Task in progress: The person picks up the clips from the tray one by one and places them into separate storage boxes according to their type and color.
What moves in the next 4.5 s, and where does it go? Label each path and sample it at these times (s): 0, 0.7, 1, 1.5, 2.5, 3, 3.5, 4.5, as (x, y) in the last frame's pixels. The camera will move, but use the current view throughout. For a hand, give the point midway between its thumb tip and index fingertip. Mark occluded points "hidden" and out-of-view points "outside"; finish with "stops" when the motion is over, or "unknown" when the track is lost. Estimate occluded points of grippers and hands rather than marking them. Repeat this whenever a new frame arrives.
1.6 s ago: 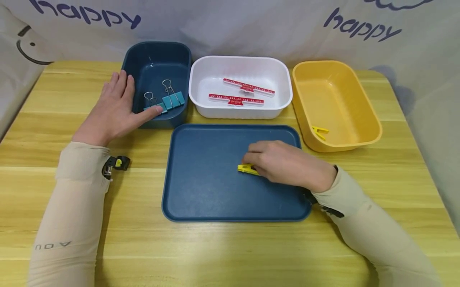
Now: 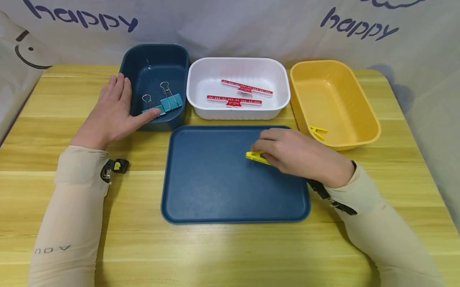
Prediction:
yellow plastic clothespin: (258, 158) (266, 149) (268, 147) (274, 142) (287, 131) (293, 128) (298, 125) (308, 121)
right hand: (254, 155) (262, 148) (265, 145) (270, 139) (283, 130) (288, 126) (293, 123) (304, 118)

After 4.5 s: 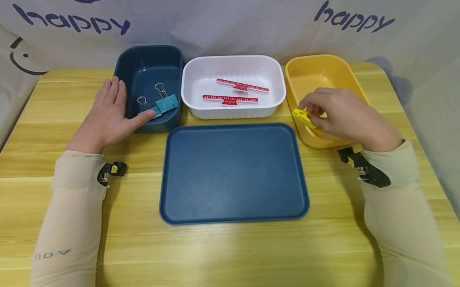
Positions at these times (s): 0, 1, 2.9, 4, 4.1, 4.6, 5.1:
yellow plastic clothespin: (304, 118) (313, 113) (324, 119) (324, 122) stops
right hand: (300, 115) (309, 111) (319, 117) (318, 119) stops

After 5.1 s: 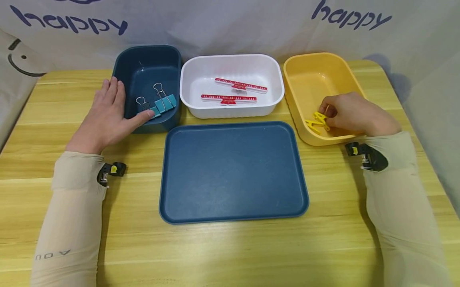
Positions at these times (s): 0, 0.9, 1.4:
right hand: (316, 119) (316, 111) (322, 110)

